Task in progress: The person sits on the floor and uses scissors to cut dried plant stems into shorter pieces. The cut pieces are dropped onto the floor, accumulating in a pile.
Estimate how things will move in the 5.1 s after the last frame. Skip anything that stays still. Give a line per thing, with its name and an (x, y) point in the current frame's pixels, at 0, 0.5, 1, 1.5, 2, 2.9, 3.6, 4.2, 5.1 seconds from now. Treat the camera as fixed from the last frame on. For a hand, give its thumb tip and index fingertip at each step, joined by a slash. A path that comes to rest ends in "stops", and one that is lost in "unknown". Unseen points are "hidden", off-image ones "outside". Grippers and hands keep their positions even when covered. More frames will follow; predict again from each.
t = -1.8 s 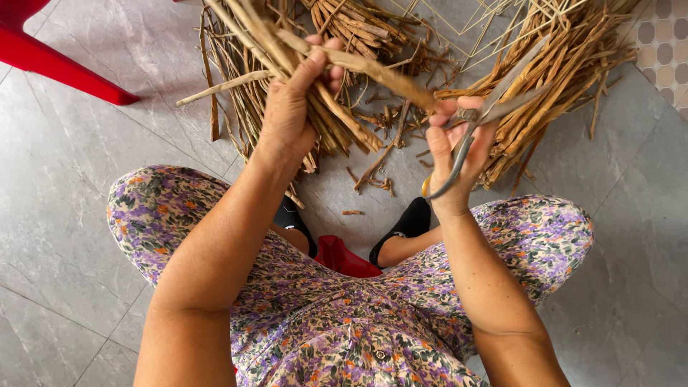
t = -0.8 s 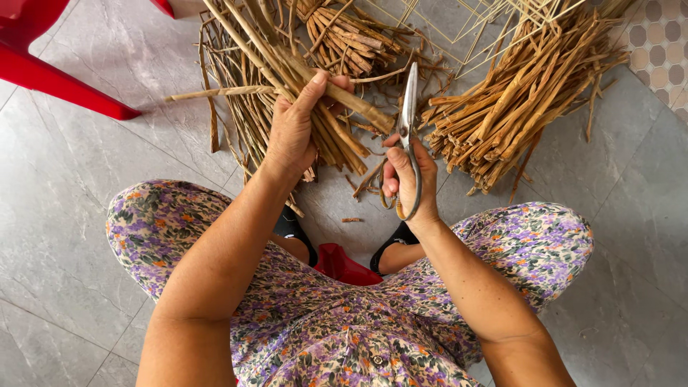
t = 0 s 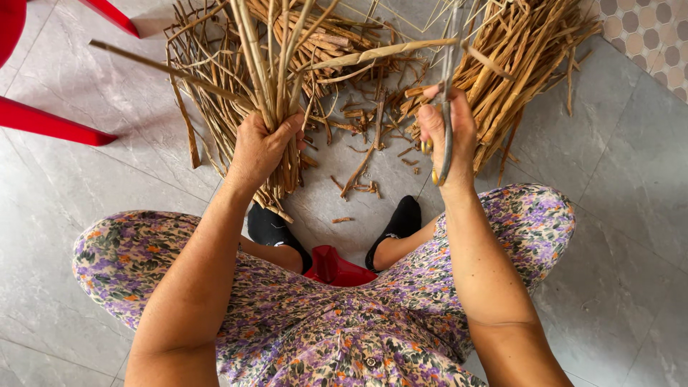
metal scissors: (446, 99) (446, 82) (411, 92) (407, 99) (358, 143) (365, 155) (391, 125) (377, 125) (354, 142)
thick bundle of dried stems: (273, 97) (192, 101) (245, 107) (253, 93) (264, 95) (268, 105) (264, 99) (272, 102) (203, 97)
left hand: (300, 116)/(300, 123) (164, 64)/(181, 76) (284, 130)/(255, 131) (264, 76)/(271, 81) (284, 74)/(302, 73) (279, 81)/(290, 80) (285, 89)/(298, 92) (294, 110)/(306, 96) (229, 107)/(240, 94)
right hand: (425, 106)/(428, 96) (437, 93)/(429, 90) (400, 102)/(397, 98) (393, 110)/(391, 106) (336, 166)/(347, 136) (338, 163)/(365, 128) (366, 143)/(374, 127) (360, 144)/(361, 129) (348, 152)/(340, 145)

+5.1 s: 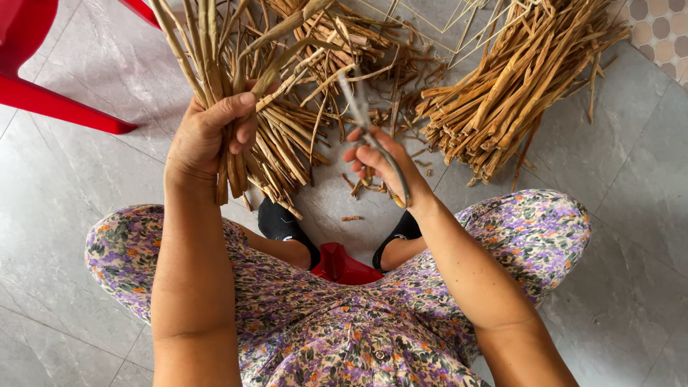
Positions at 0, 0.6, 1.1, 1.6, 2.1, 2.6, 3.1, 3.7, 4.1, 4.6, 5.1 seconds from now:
metal scissors: (369, 137) (394, 112) (401, 105) (414, 101) (432, 110) (437, 107) (458, 91) (356, 162) (373, 139) (376, 141) (391, 123)
thick bundle of dried stems: (224, 86) (221, 87) (244, 85) (254, 94) (213, 84) (232, 97) (232, 91) (253, 107) (276, 114) (291, 118) (291, 105)
left hand: (249, 97)/(259, 85) (242, 85)/(249, 84) (257, 105)/(248, 99) (271, 114)/(257, 116) (237, 106)/(234, 99) (258, 129)/(253, 127) (260, 115)/(257, 111) (235, 72)/(251, 71) (274, 86)/(296, 81) (298, 93)/(316, 93) (308, 95)/(318, 99)
right hand: (362, 146)/(354, 140) (392, 114)/(380, 118) (395, 107)/(386, 110) (409, 102)/(401, 104) (419, 117)/(415, 107) (421, 114)/(420, 100) (446, 102)/(438, 99) (333, 177)/(338, 150) (350, 156)/(358, 134) (363, 155)/(360, 152) (376, 135)/(380, 121)

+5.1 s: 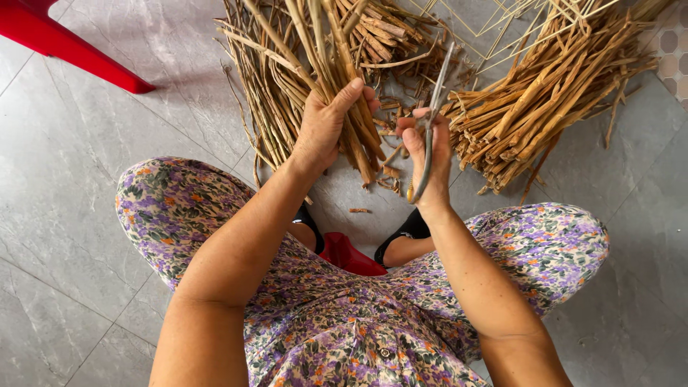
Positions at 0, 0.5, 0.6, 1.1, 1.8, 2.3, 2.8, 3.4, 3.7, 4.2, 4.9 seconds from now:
metal scissors: (430, 120) (416, 117) (408, 120) (378, 137) (387, 139) (402, 135) (392, 134) (666, 208) (670, 265) (473, 230) (495, 220)
thick bundle of dried stems: (335, 86) (346, 90) (346, 90) (336, 85) (334, 91) (309, 69) (356, 92) (669, 174) outside (510, 204) (511, 198)
left hand: (356, 79)/(362, 85) (373, 93)/(375, 98) (375, 98)/(376, 103) (357, 76)/(355, 80) (312, 50)/(333, 59) (320, 61)/(325, 72) (372, 94)/(385, 100) (369, 83)/(375, 80) (365, 89)/(367, 90) (369, 97)/(366, 96) (252, 34)/(243, 23)
right hand: (414, 130)/(417, 117) (406, 121)/(395, 111) (388, 135)/(392, 111) (356, 164)/(360, 143) (363, 162)/(367, 137) (380, 144)/(389, 130) (359, 160)/(375, 128) (642, 172)/(630, 176) (663, 238)/(671, 244) (465, 221)/(475, 232) (541, 216)/(552, 210)

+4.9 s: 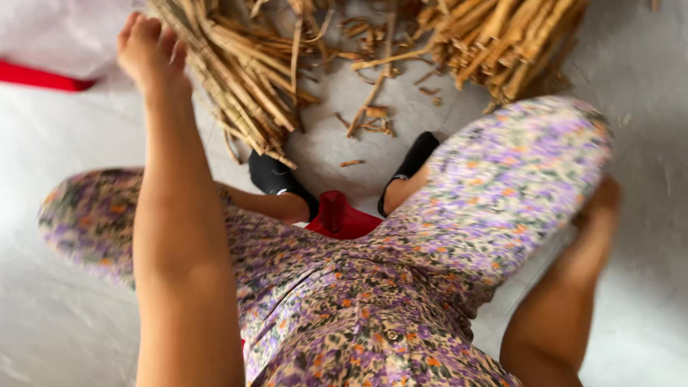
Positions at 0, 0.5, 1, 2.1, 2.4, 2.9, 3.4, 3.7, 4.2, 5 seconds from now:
metal scissors: (481, 146) (470, 130) (326, 34) (351, 42) (312, 99) (299, 90) (389, 33) (414, 24) (404, 24) (401, 5)
thick bundle of dried stems: (498, 112) (445, 117) stops
small bunch of dried stems: hidden hidden hidden (136, 31) (115, 69) (140, 57) (252, 58) (276, 58) (287, 66) (190, 35)
left hand: (145, 17)/(133, 7) (236, 65)/(231, 68) (233, 62)/(220, 78) (164, 43)/(158, 34) (166, 48)/(168, 41) (197, 50)/(202, 34) (251, 116)/(243, 112) (250, 118)/(244, 117) (245, 121)/(242, 114) (215, 43)/(218, 45)
right hand: (545, 121)/(562, 107) (364, 96)/(360, 33) (320, 78)/(321, 36) (342, 85)/(340, 43) (299, 134)/(302, 87) (290, 121)/(293, 104) (372, 80)/(383, 18) (390, 77)/(415, 4) (387, 71)/(405, 11) (376, 45)/(390, 5)

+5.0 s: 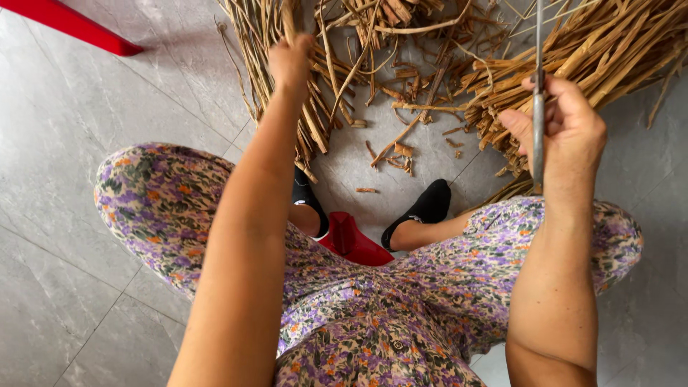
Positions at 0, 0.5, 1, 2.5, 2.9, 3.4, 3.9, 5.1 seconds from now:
metal scissors: (539, 91) (516, 95) (502, 99) (530, 110) (523, 110) (562, 98) (518, 88) (524, 91)
small bunch of dried stems: (290, 24) (321, 57) outside (400, 91) (420, 121) (254, 44) (308, 54) (353, 50)
left hand: (310, 40)/(310, 43) (330, 71)/(331, 67) outside (379, 135)/(399, 125) (377, 157)/(398, 145) outside/(243, 2) (315, 70)/(308, 64) (372, 74)/(375, 67)
right hand: (502, 112)/(527, 86) (487, 122)/(510, 91) (474, 132)/(493, 100) (496, 137)/(522, 93) (495, 135)/(513, 98) (533, 110)/(542, 92) (487, 113)/(502, 88) (495, 110)/(509, 86)

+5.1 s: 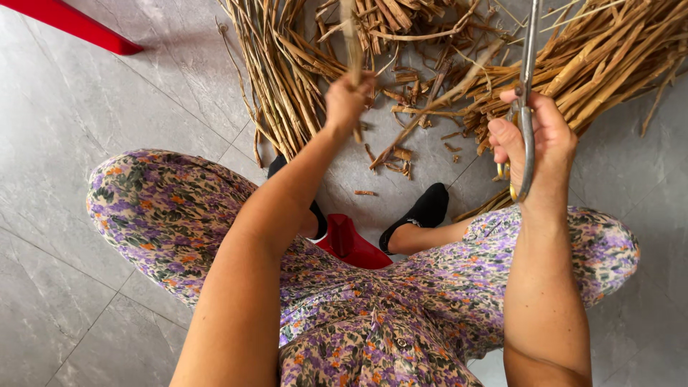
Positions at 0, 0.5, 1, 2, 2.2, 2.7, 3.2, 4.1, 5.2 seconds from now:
metal scissors: (521, 103) (510, 105) (497, 116) (451, 132) (452, 123) (499, 117) (523, 130) (512, 93) (467, 120)
small bunch of dried stems: (354, 59) (296, 45) (289, 11) (304, 65) (302, 64) (346, 69) (380, 112) (249, 38) (281, 26)
left hand: (372, 82)/(375, 76) (308, 60)/(306, 59) outside/(320, 2) (319, 41)/(335, 33) (325, 47)/(332, 34) (379, 88)/(386, 68) (392, 150)/(383, 149) (275, 52)/(276, 45) (301, 9)/(307, 18)
right hand: (493, 121)/(506, 98) (478, 122)/(494, 97) (465, 144)/(479, 114) (428, 152)/(429, 131) (436, 143)/(432, 131) (479, 140)/(479, 113) (500, 149)/(501, 126) (483, 114)/(493, 97) (443, 148)/(452, 118)

